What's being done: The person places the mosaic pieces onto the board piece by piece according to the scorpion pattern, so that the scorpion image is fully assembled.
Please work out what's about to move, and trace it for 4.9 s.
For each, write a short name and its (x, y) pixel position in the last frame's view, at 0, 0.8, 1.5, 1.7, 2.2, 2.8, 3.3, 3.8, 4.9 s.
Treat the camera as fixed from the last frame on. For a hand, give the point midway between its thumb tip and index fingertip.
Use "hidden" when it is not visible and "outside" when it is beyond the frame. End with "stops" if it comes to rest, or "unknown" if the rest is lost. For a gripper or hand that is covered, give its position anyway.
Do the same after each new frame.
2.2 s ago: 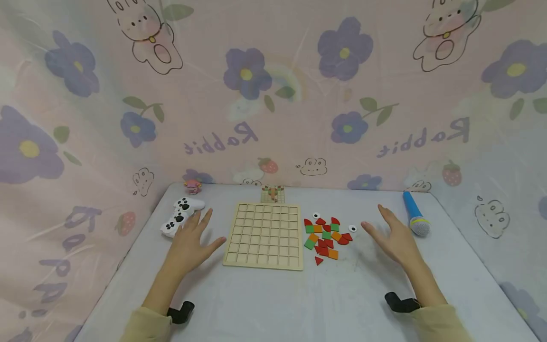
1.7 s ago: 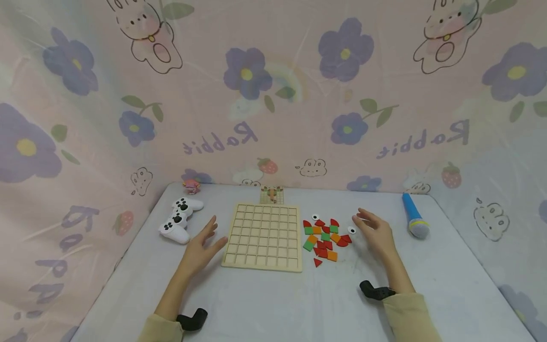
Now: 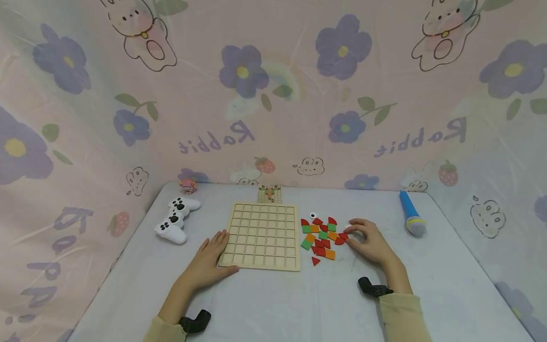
red quarter-circle mosaic piece: (344, 236) (344, 228) (307, 220) (302, 219) (293, 225) (291, 224) (290, 221) stops
right hand: (349, 238) (348, 231) (313, 221) (307, 220) (297, 225) (294, 223) (293, 223) (292, 218) (290, 217)

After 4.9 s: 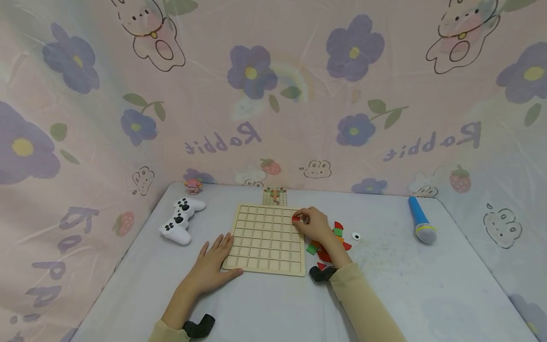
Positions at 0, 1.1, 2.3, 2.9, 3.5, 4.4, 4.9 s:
right hand: (295, 220) (317, 214) (346, 226) (344, 227) (342, 225) stops

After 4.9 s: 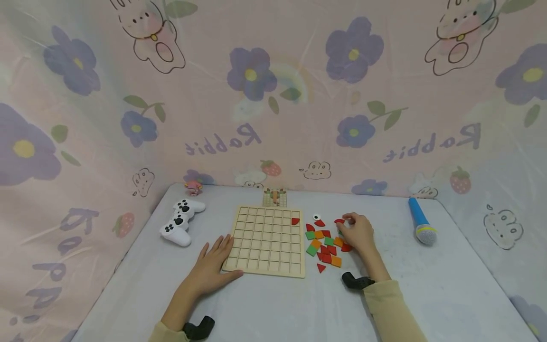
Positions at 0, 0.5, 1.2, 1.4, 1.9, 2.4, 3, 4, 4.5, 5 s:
red quarter-circle mosaic piece: (339, 221) (340, 220) (335, 217) (324, 215) (297, 210) (286, 210) stops
right hand: (345, 223) (347, 223) (340, 220) (329, 217) (301, 212) (290, 211) (292, 214) (291, 212) (320, 210) (352, 223)

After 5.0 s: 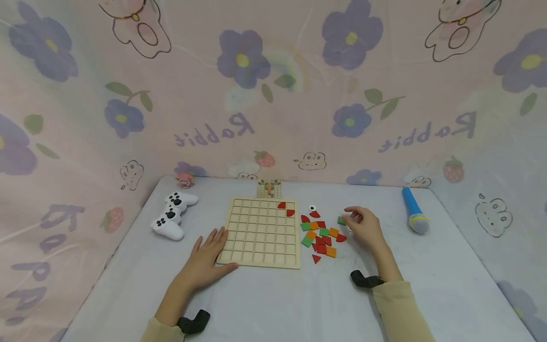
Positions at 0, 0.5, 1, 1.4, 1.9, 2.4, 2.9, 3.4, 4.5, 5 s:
green square mosaic piece: (342, 220) (341, 220) (342, 220) (340, 219) (330, 207) (300, 201) (284, 204) (282, 211) stops
right hand: (347, 215) (347, 222) (349, 222) (348, 220) (336, 209) (305, 203) (288, 206) (287, 211) (285, 213) (297, 207)

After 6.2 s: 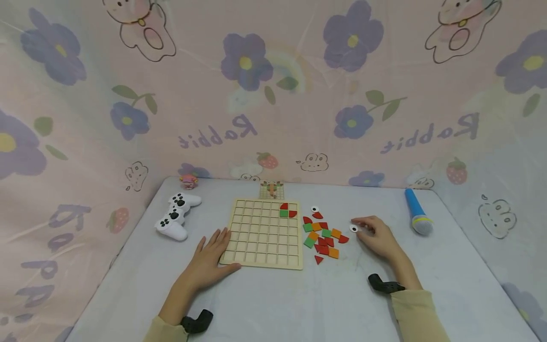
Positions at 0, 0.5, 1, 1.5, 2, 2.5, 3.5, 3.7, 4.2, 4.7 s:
white eye mosaic piece: (354, 228) (352, 226) (352, 226) (352, 220) (325, 197) (286, 199) (274, 205) stops
right hand: (359, 228) (356, 228) (357, 227) (356, 222) (327, 199) (290, 201) (277, 205) stops

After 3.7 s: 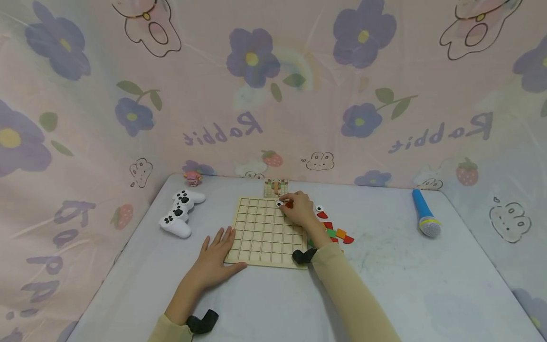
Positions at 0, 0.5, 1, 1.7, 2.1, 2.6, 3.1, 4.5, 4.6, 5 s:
right hand: (281, 204) (281, 204) (284, 201) (331, 206) (337, 217) (350, 228) (348, 237) (352, 233) stops

